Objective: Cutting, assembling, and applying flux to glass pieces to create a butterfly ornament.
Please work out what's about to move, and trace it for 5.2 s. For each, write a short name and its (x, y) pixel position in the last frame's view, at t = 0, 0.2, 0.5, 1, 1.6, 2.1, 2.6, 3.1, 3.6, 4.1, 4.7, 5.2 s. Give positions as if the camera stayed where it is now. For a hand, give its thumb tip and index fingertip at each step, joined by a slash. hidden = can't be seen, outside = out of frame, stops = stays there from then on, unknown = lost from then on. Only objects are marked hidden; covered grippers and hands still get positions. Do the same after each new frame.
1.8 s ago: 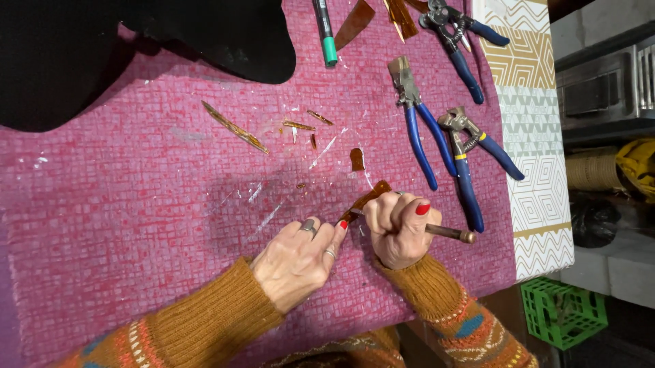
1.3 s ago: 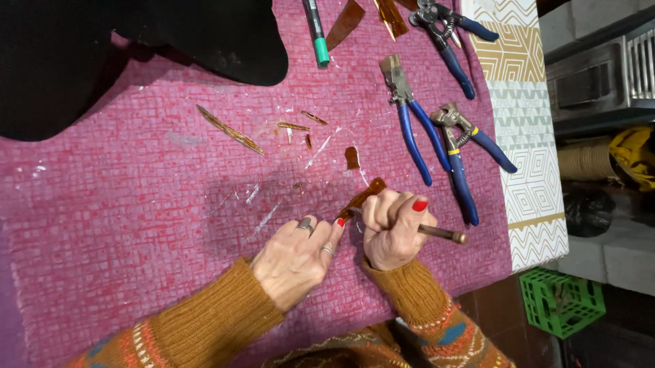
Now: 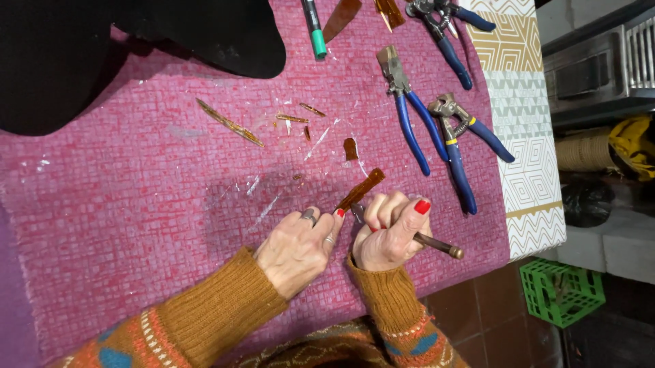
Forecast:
brass-tipped glass cutter: (413, 236) (423, 236) (474, 183) (450, 183) (440, 175) stops
blue flat-jawed glass pliers: (402, 95) (402, 95) (402, 95) (402, 95) (402, 95) (416, 84) (421, 176) (404, 188) (406, 182) stops
tapered amber glass strip: (358, 191) (361, 192) (363, 193) (380, 189) (386, 184) (335, 146) (341, 144) (344, 150) (348, 159) (349, 159) (346, 161) (344, 163)
left hand: (325, 243)/(334, 218) (326, 242)/(336, 216) (322, 243)/(338, 216) (375, 208)/(362, 193) (369, 192)/(372, 181) (329, 145)/(333, 140) (336, 132)/(338, 139) (338, 138)/(340, 139) (347, 149)/(352, 148) (346, 150)/(350, 148) (342, 149)/(345, 149) (344, 151)/(345, 151)
right hand: (426, 205)/(401, 228) (431, 203)/(408, 228) (450, 168)/(449, 189) (435, 193)/(444, 176) (433, 162)/(442, 143) (431, 113)/(447, 110) (449, 222)/(424, 207) (419, 236)/(404, 212) (419, 227)/(406, 201) (418, 224)/(409, 207) stops

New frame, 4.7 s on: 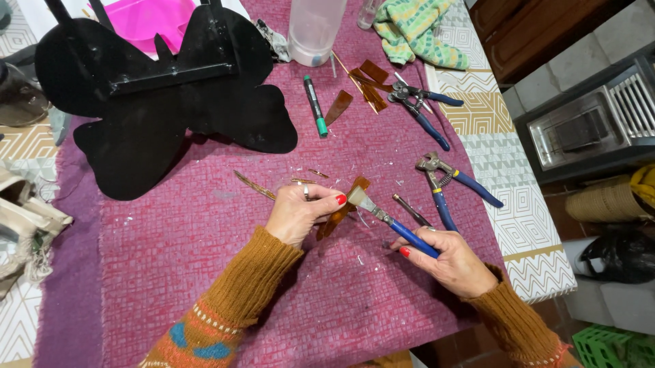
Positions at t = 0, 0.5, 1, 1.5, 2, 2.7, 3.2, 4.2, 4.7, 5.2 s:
blue flat-jawed glass pliers: (394, 224) (394, 225) (398, 224) (394, 235) (417, 229) (380, 232) (377, 232) (384, 228) stops
tapered amber glass strip: (342, 210) (341, 212) (343, 216) (306, 193) (313, 211) (329, 214) (326, 220) (338, 213) (341, 211) (344, 212)
left hand: (337, 200)/(340, 200) (339, 202)/(341, 202) (341, 207)/(343, 208) (304, 174)/(307, 175) (309, 184)/(311, 184) (326, 198)/(329, 197) (330, 200)/(332, 200) (337, 231)/(352, 203) (341, 233)/(355, 203) (343, 232)/(357, 204)
right hand: (403, 255)/(397, 246) (407, 255)/(399, 247) (415, 255)/(405, 250) (427, 256)/(428, 251) (459, 248)/(459, 250) (406, 262)/(408, 257) (400, 260)/(410, 257) (405, 256)/(415, 254) (414, 248)/(416, 218) (420, 254)/(414, 234)

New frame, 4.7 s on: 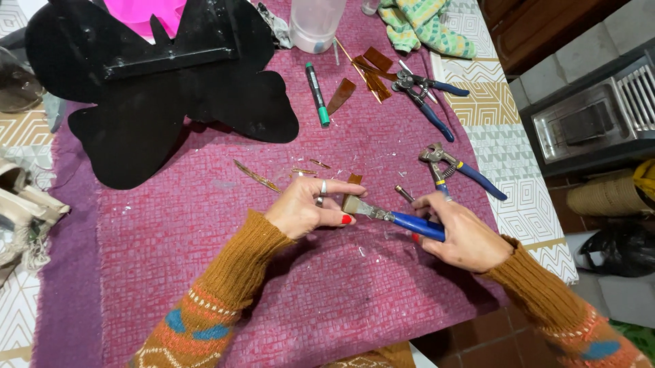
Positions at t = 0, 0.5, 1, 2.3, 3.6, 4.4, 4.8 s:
blue flat-jawed glass pliers: (393, 217) (394, 217) (407, 215) (387, 145) stops
tapered amber glass strip: (347, 200) (350, 202) (349, 209) (365, 262) stops
rectangular amber glass piece: hidden hidden (344, 177) (373, 237) stops
left hand: (347, 222)/(362, 193) (349, 221)/(364, 194) (343, 211)/(355, 176) (373, 270)/(356, 254) (357, 224)/(350, 205) (355, 232)/(349, 220) (351, 233)/(346, 222)
right hand: (420, 238)/(423, 209) (426, 245)/(420, 225) (455, 241)/(412, 204) (381, 225)/(377, 221) (372, 251)/(385, 195) (388, 236)/(388, 192) (387, 236)/(386, 194)

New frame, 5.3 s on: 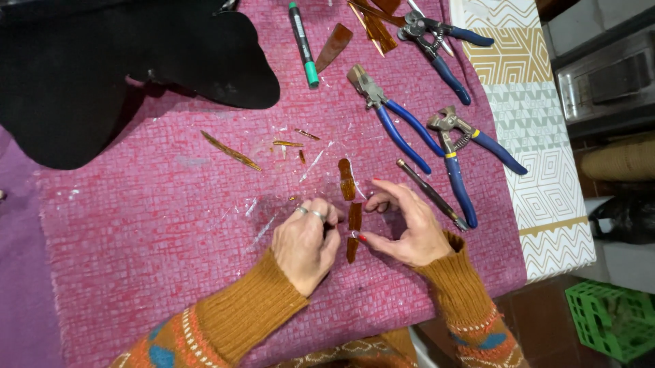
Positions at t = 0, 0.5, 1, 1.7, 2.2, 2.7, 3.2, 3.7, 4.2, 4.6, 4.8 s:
tapered amber glass strip: (351, 249) (351, 249) (351, 249) (356, 238) (357, 237) (359, 235) (358, 235) (358, 235) (358, 235) (367, 236) (377, 243)
left hand: (331, 230)/(328, 217) (335, 232)/(330, 226) (332, 230)/(327, 228) (350, 249)/(341, 238) (352, 249)/(339, 242) (354, 246)/(340, 242) (313, 205)/(308, 208) (251, 164)/(232, 163) (319, 231)/(333, 212) (307, 206)/(313, 185) (357, 233)/(360, 213)
right hand: (364, 237)/(374, 178) (360, 232)/(370, 178) (367, 229)/(376, 174) (356, 261)/(385, 255) (365, 254)/(386, 249) (367, 252)/(385, 250) (393, 265)/(410, 258) (344, 301)/(369, 304) (359, 253)/(386, 240) (366, 243)/(385, 251) (379, 248)/(397, 253)

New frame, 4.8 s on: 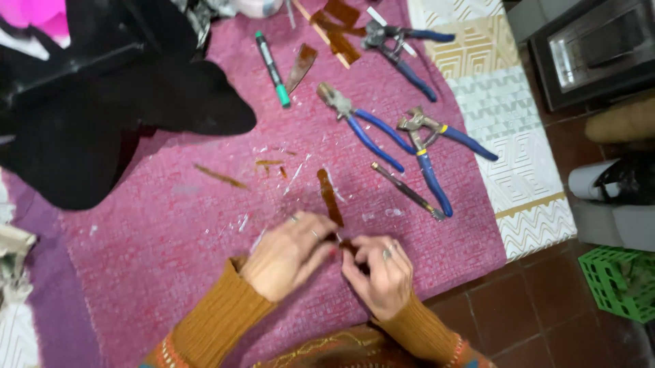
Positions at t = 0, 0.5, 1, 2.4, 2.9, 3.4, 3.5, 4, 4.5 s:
nippers with blue and yellow handles: (430, 137) (430, 137) (429, 132) (384, 173) (385, 175) (385, 176) (387, 179) (399, 170) (395, 174)
tapered amber glass strip: (347, 245) (343, 160) (342, 134) (344, 137) (346, 140) (346, 139) (346, 140) (345, 136) (330, 129)
left hand: (325, 239)/(325, 221) (336, 159)/(347, 148) (330, 135)/(339, 125) (331, 146)/(334, 138) (334, 148)/(336, 138) (333, 148)/(336, 140) (332, 146)/(336, 136) (322, 140)/(338, 123) (319, 136)/(332, 126)
right hand: (348, 251)/(362, 253) (422, 170)/(444, 141) (441, 185)/(472, 123) (384, 202)/(389, 174) (384, 202)/(387, 177) (385, 202)/(386, 185) (384, 208)/(386, 182) (394, 206)/(397, 187) (391, 209)/(393, 188)

